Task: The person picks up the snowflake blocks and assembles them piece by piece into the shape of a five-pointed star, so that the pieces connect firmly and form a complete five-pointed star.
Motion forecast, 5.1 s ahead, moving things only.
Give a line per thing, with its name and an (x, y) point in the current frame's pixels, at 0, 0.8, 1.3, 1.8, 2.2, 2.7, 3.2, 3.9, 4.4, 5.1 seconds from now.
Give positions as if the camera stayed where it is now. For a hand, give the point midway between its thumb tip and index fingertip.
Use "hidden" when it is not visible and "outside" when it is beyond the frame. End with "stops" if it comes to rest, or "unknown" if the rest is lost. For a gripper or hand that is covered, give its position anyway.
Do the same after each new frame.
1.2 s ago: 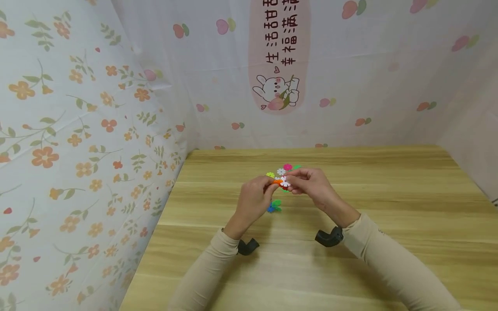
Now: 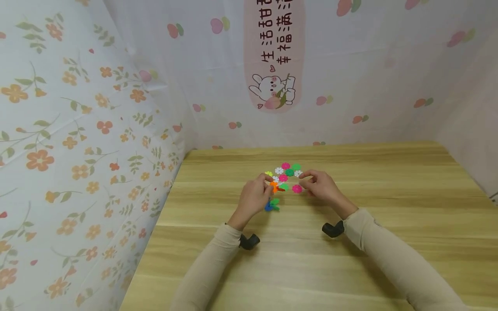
pink snowflake block: (297, 188) (297, 189) (286, 188) (275, 181) (269, 179) (272, 177) (273, 178) (269, 178) (275, 179) (276, 178)
right hand: (302, 180) (299, 191) (290, 184) (284, 179) (291, 187) (287, 189) (289, 192) (290, 192) (293, 175) (290, 177)

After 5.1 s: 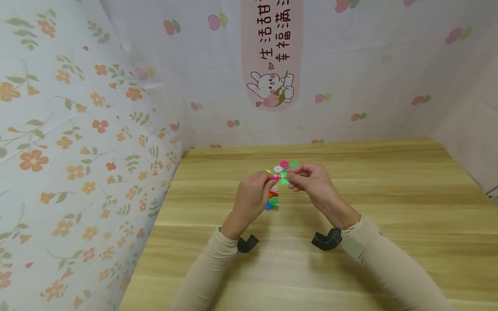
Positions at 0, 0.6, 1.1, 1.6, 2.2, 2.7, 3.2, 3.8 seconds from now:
pink snowflake block: (275, 177) (263, 180) (269, 181) (271, 181) (275, 179) (276, 177) (277, 179) (274, 172)
light green snowflake block: (284, 179) (270, 180) (276, 181) (278, 184) (281, 184) (281, 183) (282, 184) (282, 173)
dark green snowflake block: (287, 171) (287, 171) (289, 171) (291, 169) (286, 179) (284, 179) (285, 182) (287, 174)
left hand: (278, 182) (266, 183) (270, 184) (273, 183) (278, 182) (279, 181) (280, 181) (278, 174)
right hand: (289, 175) (298, 164) (291, 173) (293, 169) (288, 180) (286, 180) (286, 182) (294, 169)

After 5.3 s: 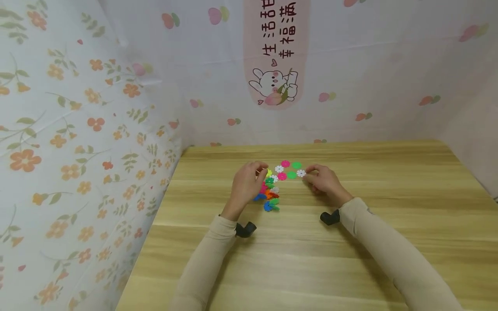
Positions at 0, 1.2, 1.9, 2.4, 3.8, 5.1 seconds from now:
white snowflake block: (301, 173) (293, 178) (276, 173) (274, 175) (279, 180) (276, 180)
light green snowflake block: (292, 175) (292, 175) (292, 175) (290, 174) (291, 180) (282, 181)
left hand: (270, 170) (276, 176) (276, 174) (274, 176) (282, 183) (278, 182)
right hand: (308, 175) (299, 175) (287, 165) (294, 176) (296, 175) (288, 177)

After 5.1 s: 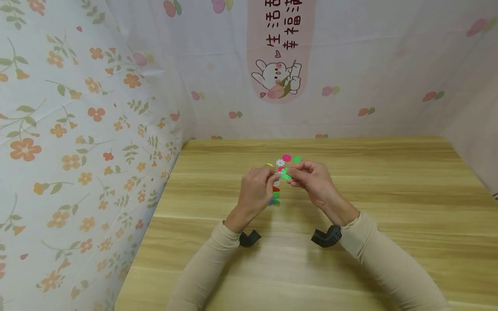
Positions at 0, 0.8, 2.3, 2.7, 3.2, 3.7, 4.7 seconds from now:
light green snowflake block: (297, 159) hidden (292, 166) (289, 168) (288, 172) (286, 169) (279, 169)
right hand: (291, 171) (290, 162) (297, 163) (295, 163) (293, 169) (293, 156) (286, 177)

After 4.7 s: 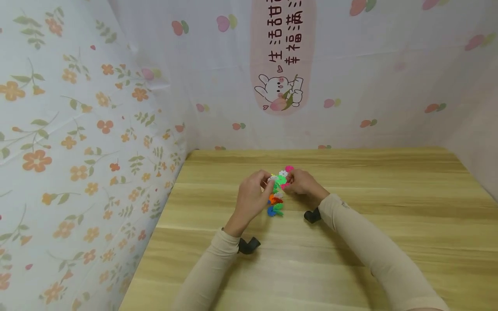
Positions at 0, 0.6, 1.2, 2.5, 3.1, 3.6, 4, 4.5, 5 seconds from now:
orange and red snowflake block assembly: (275, 200) (275, 200) (275, 200) (275, 200) (274, 200) (280, 196) (286, 179) (294, 168) (292, 173)
white snowflake block: (279, 194) (279, 194) (279, 194) (279, 194) (282, 196) (285, 197) (291, 183) (297, 171) (295, 175)
white snowflake block: (272, 180) (272, 180) (275, 183) (257, 185) (252, 186) (255, 187) (257, 186) (263, 185) (262, 186)
light green snowflake block: (279, 183) (279, 184) (283, 186) (264, 185) (259, 186) (261, 187) (263, 186) stops
light green snowflake block: (282, 180) (283, 180) (287, 183) (269, 184) (264, 184) (265, 185) (268, 184) (273, 185) (271, 187)
pink snowflake block: (286, 184) (296, 176) (298, 180) (277, 180) (271, 181) (272, 181) (276, 181) (281, 183) (281, 184)
right hand: (289, 187) (299, 175) (302, 181) (285, 176) (281, 195) (284, 199) (289, 185) (294, 171) (291, 178)

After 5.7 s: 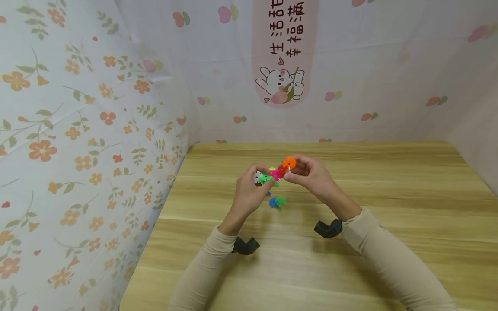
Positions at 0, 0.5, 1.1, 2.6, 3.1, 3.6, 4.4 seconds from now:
orange and red snowflake block assembly: (287, 165) (279, 168) (265, 176) (260, 174) (268, 172) stops
white snowflake block: (289, 169) (281, 172) (273, 178) (267, 176) (276, 173) stops
white snowflake block: (258, 177) (270, 199) (269, 206) (266, 199) (273, 192) (276, 194) (276, 199)
light green snowflake block: (262, 179) (278, 198) (277, 203) (274, 198) (282, 190) (286, 192) (285, 196)
light green snowflake block: (268, 178) (279, 192) (273, 198) (269, 194) (279, 186) (282, 189) (282, 193)
pink snowflake block: (275, 175) (281, 184) (273, 191) (269, 186) (280, 180) (283, 183) (281, 186)
pink snowflake block: hidden hidden (289, 159) (294, 171) (292, 172) stops
left hand: (275, 177) (273, 172) (266, 176) (260, 173) (268, 173) (271, 174) (269, 177)

